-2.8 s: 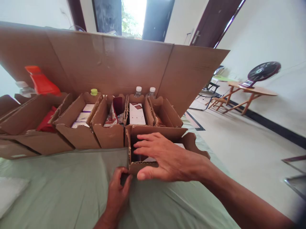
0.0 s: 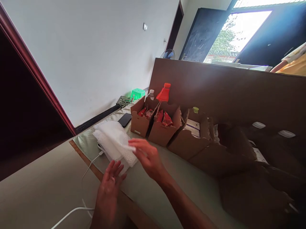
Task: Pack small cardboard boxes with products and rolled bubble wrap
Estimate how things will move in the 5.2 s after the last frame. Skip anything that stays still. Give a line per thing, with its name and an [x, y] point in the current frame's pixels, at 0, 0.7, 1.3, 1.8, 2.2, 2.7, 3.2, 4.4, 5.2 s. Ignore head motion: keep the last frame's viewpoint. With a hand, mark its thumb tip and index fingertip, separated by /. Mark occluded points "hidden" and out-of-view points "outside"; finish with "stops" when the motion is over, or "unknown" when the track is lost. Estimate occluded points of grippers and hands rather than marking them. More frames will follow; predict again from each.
bubble wrap sheet: [119, 141] [200, 220] [201, 228] [199, 224] outside outside outside outside [285, 200]
left hand: [111, 174]/[115, 162] [193, 208]/[179, 185] outside outside outside outside/[184, 212] outside outside outside
right hand: [134, 150]/[127, 148] outside outside outside outside outside outside outside [280, 194]/[280, 200]

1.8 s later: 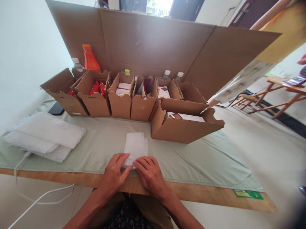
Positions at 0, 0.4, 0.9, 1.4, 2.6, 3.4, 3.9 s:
bubble wrap sheet: [135, 151] [139, 157] [139, 154] [134, 168] [184, 105] [170, 111] hidden
left hand: [128, 165]/[131, 156] [130, 163]/[135, 160] [126, 158]/[124, 151] [140, 170]/[139, 160] [137, 169]/[141, 164] stops
right hand: [139, 169]/[133, 165] [143, 162]/[138, 159] [143, 161]/[140, 156] [145, 169]/[145, 156] [191, 100]/[189, 102] [166, 109]/[168, 113] [167, 113]/[168, 115]

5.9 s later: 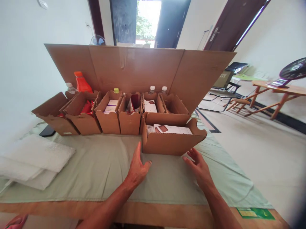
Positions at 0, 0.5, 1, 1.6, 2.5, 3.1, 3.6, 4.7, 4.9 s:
cardboard box with white carton: [171, 135] [171, 135] [171, 135] [171, 135] [159, 142] [136, 145] [152, 159] [210, 142] [210, 143]
bubble wrap sheet: [150, 129] [150, 129] [150, 129] [150, 129] [127, 139] [107, 149] [126, 160] [212, 146] [213, 147]
left hand: [149, 161]/[140, 142] [148, 163]/[139, 144] [146, 165]/[139, 147] [148, 158]/[139, 141] [132, 164]/[124, 145] [115, 173]/[109, 155] [133, 184]/[125, 162] [204, 201]/[205, 172] [168, 186]/[177, 174]
right hand: [184, 155]/[189, 146] [183, 159]/[188, 151] [183, 158]/[187, 151] [186, 157]/[190, 149] [170, 162]/[173, 150] [153, 160]/[158, 146] [168, 172]/[170, 160] unknown

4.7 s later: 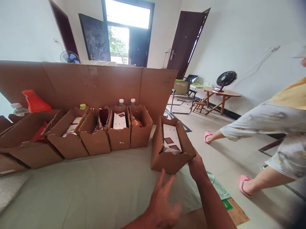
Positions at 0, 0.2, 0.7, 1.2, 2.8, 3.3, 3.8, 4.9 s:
cardboard box with white carton: [171, 146] [172, 146] [162, 131] [160, 126] [154, 122] stops
bubble wrap sheet: [171, 151] [172, 151] [162, 131] hidden hidden hidden hidden hidden
cardboard box with bread packet: [141, 126] [141, 126] [141, 126] [141, 126] [144, 197] [118, 151] [109, 151] [109, 151]
left hand: [173, 210]/[172, 177] [141, 205]/[149, 186] [118, 201]/[124, 190] [118, 200]/[124, 192] unknown

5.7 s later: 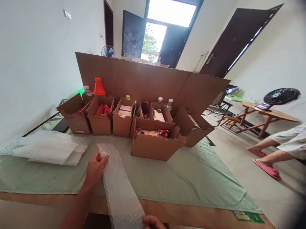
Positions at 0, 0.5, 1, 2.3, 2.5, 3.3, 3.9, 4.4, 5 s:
bubble wrap strip: [119, 188] [114, 183] [112, 170] [113, 177] [114, 177] [116, 169] [118, 191] [176, 150] [174, 138]
left hand: [109, 156]/[107, 152] outside/[111, 210] [107, 186]/[106, 172] unknown

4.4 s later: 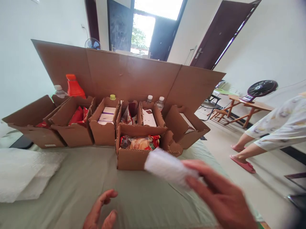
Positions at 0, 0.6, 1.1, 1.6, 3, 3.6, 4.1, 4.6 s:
cardboard box with bread packet: [143, 149] [151, 151] [147, 154] [146, 148] [165, 172] [166, 157] [176, 146] [171, 130]
bubble wrap strip: [168, 169] [166, 146] [163, 150] [161, 154] [183, 160] [176, 143] [174, 132] [170, 120]
left hand: [112, 210]/[114, 194] [124, 161]/[133, 155] [123, 165]/[133, 163] [121, 165]/[112, 145] outside/[149, 193] [175, 225]/[173, 190] [193, 210]/[185, 177] [189, 165]/[178, 146]
right hand: [185, 176]/[178, 165] [171, 140]/[171, 144] [158, 154]/[158, 161] [185, 153]/[183, 148] [192, 169]/[189, 150] [185, 149]/[183, 135] [192, 152]/[182, 149] [188, 162]/[182, 159]

